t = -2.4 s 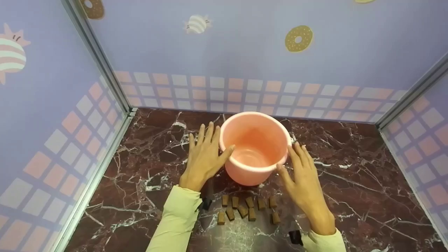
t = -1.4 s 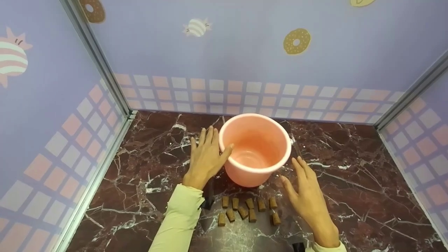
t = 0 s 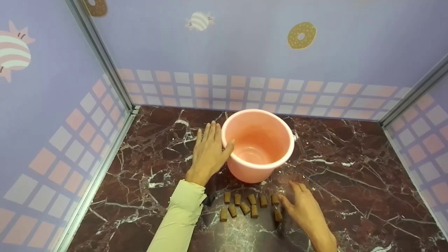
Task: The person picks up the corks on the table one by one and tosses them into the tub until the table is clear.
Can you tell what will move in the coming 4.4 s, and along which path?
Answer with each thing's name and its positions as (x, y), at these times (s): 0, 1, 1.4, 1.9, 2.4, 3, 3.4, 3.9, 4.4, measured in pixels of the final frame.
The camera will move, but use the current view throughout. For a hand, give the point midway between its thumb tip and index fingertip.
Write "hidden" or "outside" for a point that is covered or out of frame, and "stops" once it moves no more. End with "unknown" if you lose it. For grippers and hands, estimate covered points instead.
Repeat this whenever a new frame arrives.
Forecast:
brown cork: (277, 216) (277, 216) (277, 216) (277, 216) (277, 213) (277, 212) (277, 212) (279, 207) (281, 199)
right hand: (282, 185) (276, 200) (274, 204) (272, 209) (274, 213) (277, 212) (277, 212) (279, 207) (281, 199)

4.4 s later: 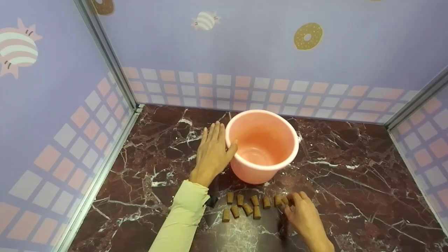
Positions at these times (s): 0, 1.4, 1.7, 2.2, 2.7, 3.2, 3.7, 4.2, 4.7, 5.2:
brown cork: (285, 201) (290, 184) (292, 179) (297, 172) (300, 164) (298, 156) (293, 150) (286, 148) (267, 161) hidden
right hand: (284, 201) (288, 183) (290, 179) (296, 172) (299, 163) (297, 155) (292, 150) (285, 147) stops

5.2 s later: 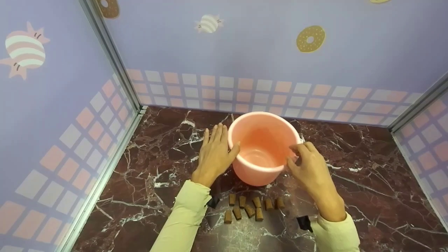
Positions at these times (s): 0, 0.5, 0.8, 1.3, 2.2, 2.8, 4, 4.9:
right hand: (287, 150) (289, 154) (290, 157) (292, 162) (291, 173) (288, 179) (288, 192) (281, 200)

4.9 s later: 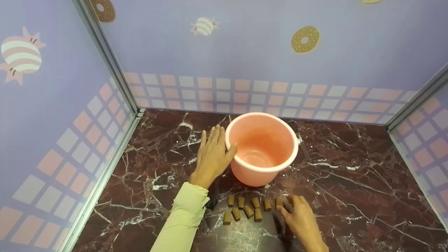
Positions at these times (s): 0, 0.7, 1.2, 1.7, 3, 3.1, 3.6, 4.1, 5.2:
brown cork: (279, 202) (279, 202) (279, 202) (278, 203) (278, 201) (278, 201) (280, 201) (283, 199) (294, 186)
right hand: (280, 200) (278, 203) (277, 204) (279, 205) (277, 201) (277, 201) (280, 199) (283, 197) (292, 185)

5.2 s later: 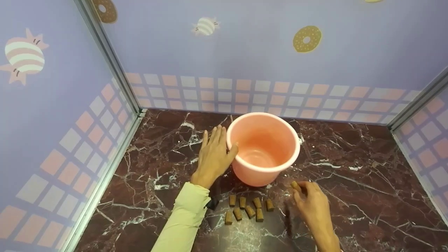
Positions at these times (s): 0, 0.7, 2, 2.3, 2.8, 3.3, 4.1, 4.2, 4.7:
brown cork: (295, 186) (301, 178) (303, 157) (300, 154) (293, 150) (289, 148) (285, 147) (256, 149) (256, 149)
right hand: (294, 185) (299, 177) (300, 155) (298, 152) (292, 148) (288, 146) stops

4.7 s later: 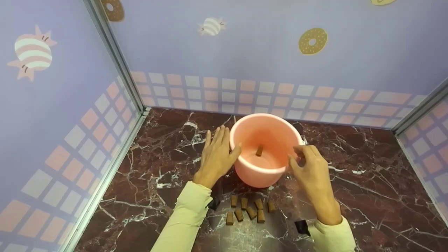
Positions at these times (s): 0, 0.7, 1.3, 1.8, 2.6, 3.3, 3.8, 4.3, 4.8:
right hand: (290, 150) (292, 156) (290, 162) (290, 169) (284, 180) (282, 186) (280, 190) (276, 194) (274, 196)

